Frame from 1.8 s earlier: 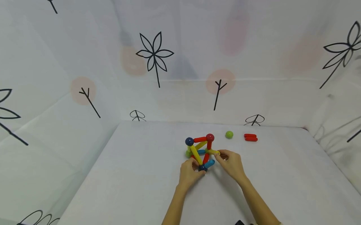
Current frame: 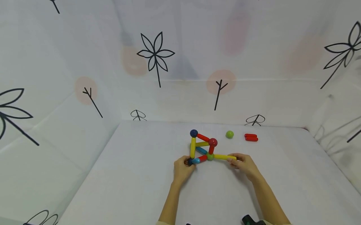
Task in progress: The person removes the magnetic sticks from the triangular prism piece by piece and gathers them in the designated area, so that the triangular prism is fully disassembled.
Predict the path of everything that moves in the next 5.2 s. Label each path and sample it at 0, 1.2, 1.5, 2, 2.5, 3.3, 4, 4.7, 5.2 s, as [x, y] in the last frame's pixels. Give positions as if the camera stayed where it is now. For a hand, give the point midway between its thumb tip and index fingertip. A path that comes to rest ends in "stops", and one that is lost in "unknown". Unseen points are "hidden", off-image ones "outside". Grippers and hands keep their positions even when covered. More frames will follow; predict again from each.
long yellow magnetic stick: [225, 157] [266, 144] [275, 142] stops

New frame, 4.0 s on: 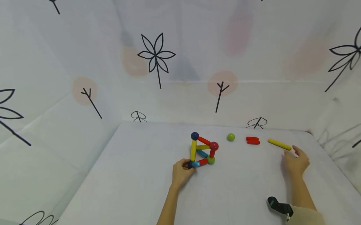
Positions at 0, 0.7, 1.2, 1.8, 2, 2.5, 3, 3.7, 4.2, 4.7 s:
short blue magnetic stick: [196, 164] [198, 164] [200, 166] [201, 165] [202, 165] [204, 167] [216, 162] [251, 154] [254, 151] [254, 149]
right hand: [298, 148] [239, 152] [209, 167] [205, 167] [207, 166] [210, 168] [222, 163] [259, 155] [264, 152] [264, 149]

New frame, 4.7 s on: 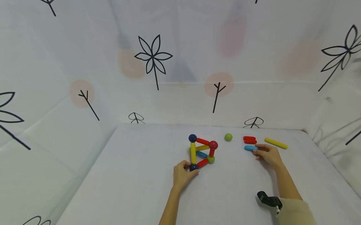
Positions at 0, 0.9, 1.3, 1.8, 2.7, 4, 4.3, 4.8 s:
magnetic stick and ball structure: [201, 153] [201, 153] [201, 153] [202, 154] [203, 158] [204, 161] stops
left hand: [200, 169] [200, 169] [201, 169] [203, 172] [204, 145] [210, 149] stops
right hand: [261, 148] [261, 145] [261, 145] [253, 144] [219, 145] stops

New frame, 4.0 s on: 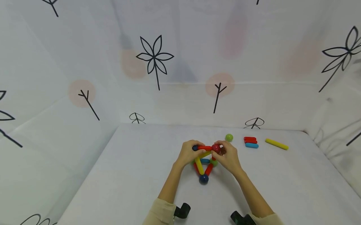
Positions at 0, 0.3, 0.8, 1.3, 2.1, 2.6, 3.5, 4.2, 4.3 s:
red magnetic ball: [216, 148] [216, 149] [216, 147] [217, 147] [218, 146] [219, 146] [233, 150] [230, 146] [230, 145]
left hand: [211, 149] [210, 148] [210, 148] [211, 148] [211, 149] [210, 149] [205, 148] stops
right hand: [219, 149] [218, 149] [218, 147] [221, 143] [220, 147] [220, 147] [238, 148] [237, 145] [237, 144]

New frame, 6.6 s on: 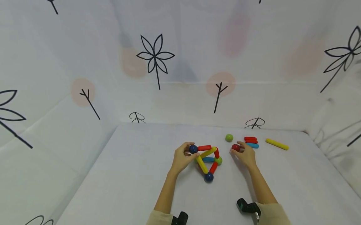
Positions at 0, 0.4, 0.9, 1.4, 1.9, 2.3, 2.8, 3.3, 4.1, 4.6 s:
red magnetic ball: [236, 148] [230, 146] [226, 145] [224, 142] stops
short red magnetic stick: [204, 148] [205, 148] [204, 147] [205, 147] [205, 148] [204, 147] [205, 148] [205, 148] [222, 140] [249, 148]
right hand: [240, 147] [236, 145] [232, 144] [233, 144] [233, 145] [223, 144] [211, 147] [209, 148] [227, 141] [256, 149]

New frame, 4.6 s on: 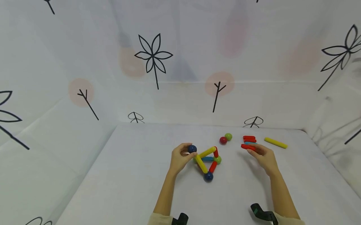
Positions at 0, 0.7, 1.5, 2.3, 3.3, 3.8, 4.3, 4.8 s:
right hand: [254, 148] [259, 151] [261, 147] [258, 146] [221, 145] [214, 151] stops

